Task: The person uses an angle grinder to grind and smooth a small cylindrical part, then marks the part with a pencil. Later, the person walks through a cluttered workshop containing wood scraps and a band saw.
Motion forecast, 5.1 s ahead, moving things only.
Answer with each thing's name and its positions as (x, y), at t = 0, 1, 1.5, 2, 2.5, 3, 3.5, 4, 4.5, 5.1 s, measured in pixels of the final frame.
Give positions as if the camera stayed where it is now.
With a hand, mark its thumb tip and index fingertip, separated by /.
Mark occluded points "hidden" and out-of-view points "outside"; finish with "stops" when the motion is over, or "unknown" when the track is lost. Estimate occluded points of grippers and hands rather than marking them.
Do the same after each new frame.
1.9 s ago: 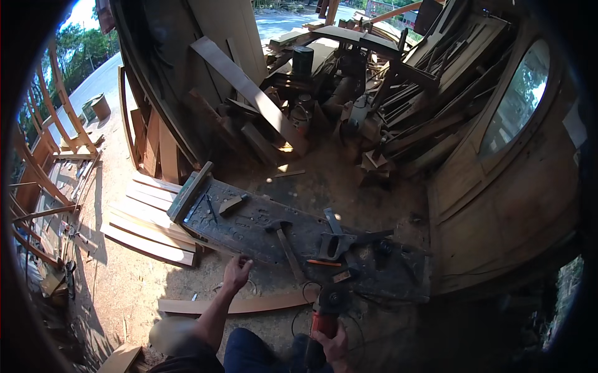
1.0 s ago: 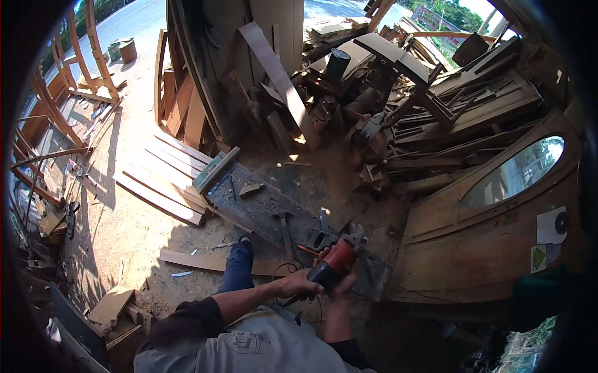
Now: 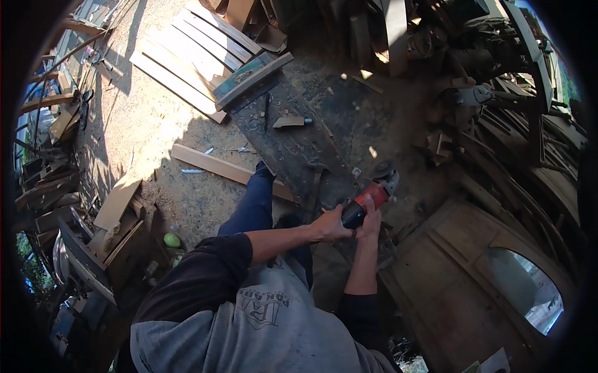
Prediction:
red and black angle grinder: (371, 197) (366, 144) (367, 144) (368, 143) (371, 141) (368, 141) (358, 129) (359, 125) (395, 148) (385, 160)
wooden handle with metal ferrule: (292, 122) (310, 120) (313, 125) (313, 127) (313, 130) (310, 117) (311, 116) (313, 118) (288, 134) (291, 137)
left hand: (355, 235)/(344, 208) (315, 126)/(309, 117) (320, 126)/(313, 125) (321, 129)/(313, 127) (321, 133)/(312, 124) (315, 121)/(310, 114) (317, 121)/(310, 113) (316, 123)/(309, 115) (287, 141)/(285, 126) (288, 138)/(294, 137)
right hand: (380, 196)/(369, 193) (356, 142)/(359, 139) (357, 142)/(359, 139) (358, 139)/(360, 137) (360, 140)/(362, 138) (357, 137)/(361, 137) (345, 126)/(348, 126) (345, 122)/(350, 122) (392, 142)/(390, 147) (382, 154)/(380, 157)

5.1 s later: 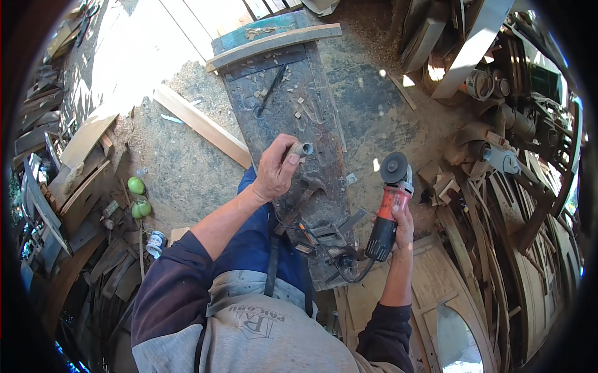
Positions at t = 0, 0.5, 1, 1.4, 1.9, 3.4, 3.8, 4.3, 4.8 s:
red and black angle grinder: (392, 204) (371, 194) (299, 155) (316, 146) (311, 130) (297, 137) stops
wooden handle with metal ferrule: (296, 152) (271, 140) (217, 204) (208, 209) (208, 282) (145, 239) (154, 256) (164, 275) (187, 323)
orange carpenter pencil: (306, 231) (306, 231) (306, 231) (306, 231) (306, 231) (306, 231) (306, 231) (302, 231) (253, 369)
left hand: (292, 155)/(299, 149) (281, 145)/(272, 134) (219, 198)/(219, 199) (208, 202)/(207, 205) (206, 277)/(211, 279) (146, 240)/(148, 239) (153, 259)/(158, 249) (164, 279)/(168, 270) (192, 329)/(191, 322)
right hand: (395, 204)/(390, 200) (380, 199)/(363, 190) (304, 163)/(292, 147) (314, 153)/(308, 146) (292, 138)/(312, 141) (277, 161)/(307, 165) (299, 229)/(310, 225) (303, 219)/(306, 219) (265, 344)/(264, 332)

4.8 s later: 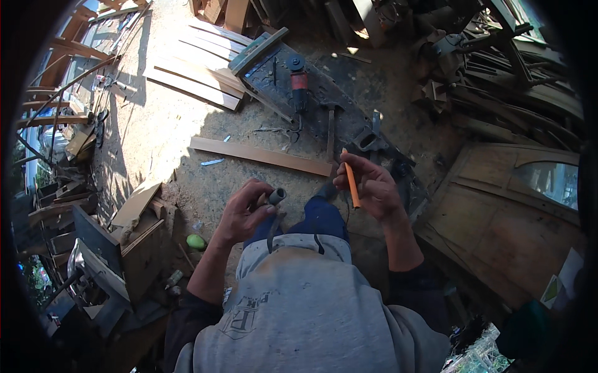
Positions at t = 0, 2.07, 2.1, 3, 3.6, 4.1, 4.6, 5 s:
wooden handle with metal ferrule: (266, 199) (271, 209) (270, 208) (258, 204) (264, 206) (262, 208) (264, 212) (264, 216)
orange carpenter pencil: (351, 180) (314, 254) (313, 255) (304, 247) (290, 240) (282, 240) (283, 238) (285, 242)
left hand: (273, 211)/(271, 193) (280, 220)/(274, 203) (280, 221)/(275, 203) (266, 210)/(263, 200) (268, 213)/(267, 205) (266, 213)/(268, 208) (271, 212)/(270, 212) (269, 210)/(273, 218)
right hand: (355, 178)/(344, 157) (303, 226)/(301, 212) (303, 225)/(301, 212) (299, 221)/(294, 209) (288, 217)/(284, 205) (285, 216)/(281, 205) (287, 219)/(283, 208) (286, 221)/(281, 212)

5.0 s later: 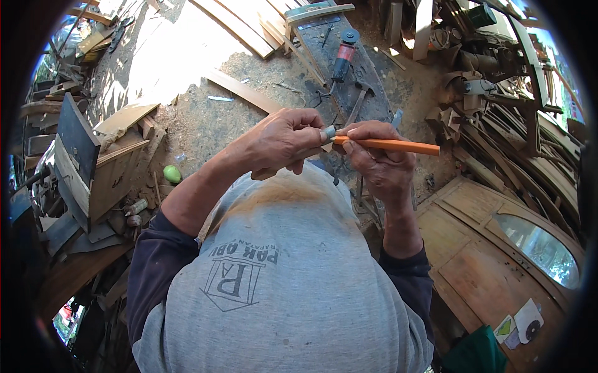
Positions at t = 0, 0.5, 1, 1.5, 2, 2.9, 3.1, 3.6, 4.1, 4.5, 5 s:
red and black angle grinder: (345, 54) (345, 54) (345, 54) (345, 54) (345, 54) (345, 54) (345, 54) (345, 54) (347, 60) (389, 71) (400, 66)
wooden handle with metal ferrule: (315, 138) (315, 133) (318, 129) (321, 132) (323, 126) (332, 157) (332, 139) (325, 57) (327, 39) (350, 49) (348, 43)
orange carpenter pencil: (386, 145) (384, 139) (390, 146) (388, 147) (425, 179) (529, 273) (449, 164) (358, 145) (357, 138) (357, 132) (357, 132)
left hand: (327, 131)/(320, 145) (326, 143)/(315, 137) (331, 134)/(322, 126) (330, 136)/(323, 127) (328, 119)/(324, 123) (342, 142)/(338, 139) (342, 125)/(335, 124) (331, 67)/(322, 55) (326, 49)/(324, 40) (344, 57)/(348, 48) (395, 97)/(385, 95)
right hand: (343, 147)/(349, 134) (350, 133)/(351, 124) (354, 139)/(356, 129) (352, 138)/(356, 130) (391, 155)/(399, 145) (520, 268)/(534, 249) (446, 164)/(451, 155) (358, 141)/(360, 141) (335, 70)/(350, 72) (385, 82)/(382, 86) (403, 74)/(398, 78)

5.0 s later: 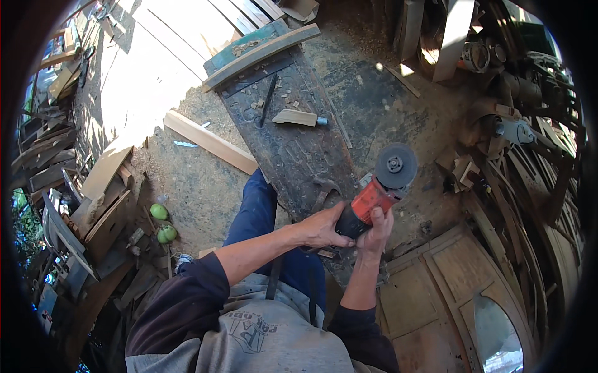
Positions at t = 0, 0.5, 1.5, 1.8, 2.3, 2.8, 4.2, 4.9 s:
red and black angle grinder: (373, 200) (399, 226) (390, 170) (387, 158) (406, 166) (407, 188) (373, 128) (370, 127)
wooden handle with metal ferrule: (300, 118) (300, 118) (313, 114) (322, 111) (311, 112) (311, 112) (327, 108) (328, 108)
left hand: (350, 244)/(350, 212) (371, 265)/(365, 241) (312, 123)/(313, 112) (318, 120)/(318, 106) (391, 223)/(380, 192) (393, 243)/(385, 212) (328, 118)/(324, 104) (329, 117)/(325, 103)
right hand: (377, 207)/(378, 186) (422, 236)/(402, 205) (394, 165)/(391, 165) (391, 157)/(387, 156) (438, 166)/(411, 146) (442, 183)/(413, 165) (371, 143)/(388, 122) (371, 142)/(385, 120)

